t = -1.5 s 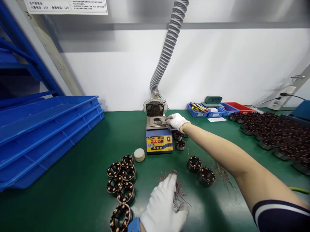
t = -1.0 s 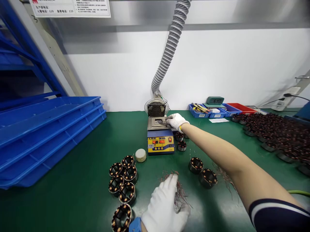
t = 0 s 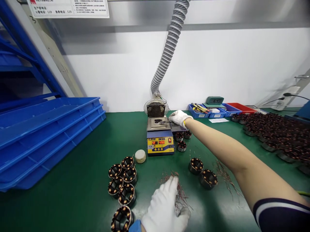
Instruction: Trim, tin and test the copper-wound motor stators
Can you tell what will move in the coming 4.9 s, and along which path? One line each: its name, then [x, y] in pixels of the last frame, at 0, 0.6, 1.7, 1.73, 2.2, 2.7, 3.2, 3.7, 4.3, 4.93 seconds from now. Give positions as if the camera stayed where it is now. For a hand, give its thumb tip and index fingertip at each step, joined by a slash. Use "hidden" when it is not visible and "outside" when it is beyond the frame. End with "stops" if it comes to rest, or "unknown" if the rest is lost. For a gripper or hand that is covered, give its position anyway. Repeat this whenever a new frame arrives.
small metal solder scraper: [169, 120] [165, 122] [165, 130] [163, 131] [163, 134] stops
copper-wound motor stator: [122, 220] [122, 220] [122, 220] [122, 220] [125, 222] [161, 212] [183, 198] [194, 182] [190, 184] [166, 110]
left hand: [184, 213]/[175, 178] [184, 211]/[174, 177] [185, 205]/[177, 175] [186, 205]/[178, 175] outside/[131, 225] [168, 216]/[165, 214] [185, 202]/[187, 176] [174, 194]/[172, 196] [183, 187]/[174, 199] [183, 190]/[170, 167]
right hand: [169, 121]/[169, 121] [167, 122]/[165, 123] [172, 133]/[168, 129] [170, 135]/[166, 131] [183, 170]/[176, 158] outside/[169, 203] [189, 207]/[183, 178] [193, 192]/[193, 167] [190, 191]/[188, 169] [164, 114]/[167, 110]

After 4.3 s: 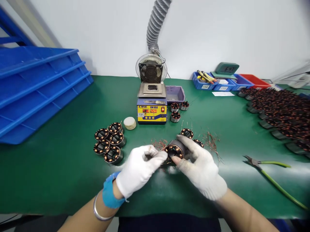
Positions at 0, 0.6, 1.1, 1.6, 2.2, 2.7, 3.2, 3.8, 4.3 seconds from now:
copper-wound motor stator: [175, 151] [161, 71] [153, 74] [153, 74] [138, 106] [141, 140] [155, 73] [154, 79] [154, 76]
left hand: [165, 153]/[154, 163] [165, 156]/[154, 134] [164, 158]/[152, 136] [162, 155]/[152, 134] [144, 137]/[132, 122] [153, 143]/[145, 126] [159, 149]/[149, 129] unknown
right hand: [172, 157]/[176, 138] [158, 76]/[162, 70] [150, 81]/[154, 74] [150, 83]/[154, 75] [131, 105]/[139, 95] [137, 137]/[139, 135] [151, 79]/[156, 72] [151, 84]/[155, 77] [151, 81]/[155, 75]

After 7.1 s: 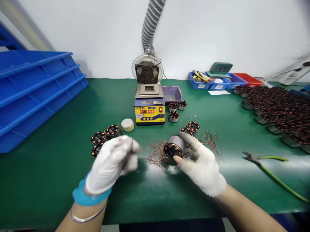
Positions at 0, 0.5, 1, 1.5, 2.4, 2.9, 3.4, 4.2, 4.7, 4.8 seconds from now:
copper-wound motor stator: [175, 148] [172, 150] [172, 137] [155, 66] [151, 74] [145, 99] [136, 140] [152, 73] [152, 78] [152, 77]
left hand: [135, 146]/[141, 155] [158, 153]/[151, 155] [168, 159]/[155, 149] [167, 160]/[160, 141] [167, 160]/[161, 142] [158, 147]/[145, 128] [147, 139]/[141, 130] [155, 149]/[146, 128] stops
right hand: [175, 157]/[179, 135] [172, 156]/[175, 136] [172, 140]/[175, 121] [152, 72]/[157, 69] [148, 78]/[152, 73] unknown

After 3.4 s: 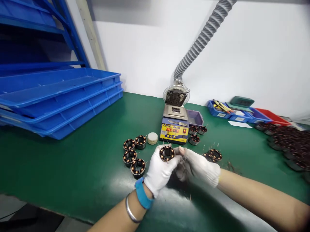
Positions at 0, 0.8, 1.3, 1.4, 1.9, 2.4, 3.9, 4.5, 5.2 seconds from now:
copper-wound motor stator: [167, 154] [181, 99] [179, 101] [179, 101] [179, 101] [180, 100] [218, 162] stops
copper-wound motor stator: [138, 168] [138, 168] [138, 168] [138, 168] [138, 168] [138, 168] hidden [180, 177] [191, 176]
left hand: [181, 156]/[173, 146] [179, 167]/[174, 145] stops
right hand: [175, 146]/[172, 160] [178, 101]/[181, 97] [177, 104]/[179, 101] [177, 104]/[179, 101] [177, 104]/[180, 100] [177, 103]/[181, 99] [224, 159]/[223, 158] [198, 180]/[185, 163] [202, 187]/[207, 162]

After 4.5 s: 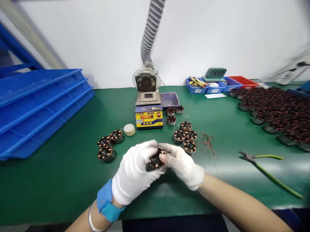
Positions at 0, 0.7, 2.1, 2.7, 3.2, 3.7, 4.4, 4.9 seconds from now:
copper-wound motor stator: [157, 159] [165, 153] [165, 144] [149, 81] [147, 84] [145, 81] [130, 141] [149, 93]
left hand: [160, 165]/[155, 149] [146, 178]/[143, 181] [153, 151]/[150, 156] [157, 152]/[148, 136] [157, 152]/[147, 136] [154, 149]/[144, 133] [139, 140]/[130, 131] [135, 137]/[122, 127]
right hand: [158, 157]/[152, 145] [166, 162]/[170, 139] [163, 147]/[168, 132] [148, 86]/[150, 80] [147, 90]/[149, 83] [145, 85]/[148, 81] [129, 135]/[132, 139] [149, 95]/[151, 87]

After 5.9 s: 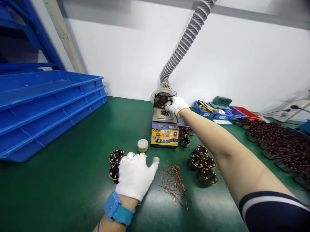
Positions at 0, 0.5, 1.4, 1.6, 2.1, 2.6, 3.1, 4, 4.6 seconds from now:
copper-wound motor stator: [170, 104] [170, 102] [207, 121] [215, 139] [210, 147] stops
copper-wound motor stator: [138, 157] [148, 164] [148, 164] [148, 165] [159, 163] [168, 175] [178, 165] [178, 162] [178, 162]
left hand: [156, 157]/[145, 164] [160, 159]/[149, 149] [156, 167]/[147, 164] [152, 172]/[149, 159] [169, 168]/[158, 157] [178, 184]/[173, 161] [171, 174]/[167, 182] [154, 158]/[154, 163] [170, 165]/[164, 171]
right hand: [167, 106]/[169, 104] [167, 104]/[170, 102] [201, 116]/[203, 120] [208, 132]/[210, 137] [210, 143]/[208, 144] unknown

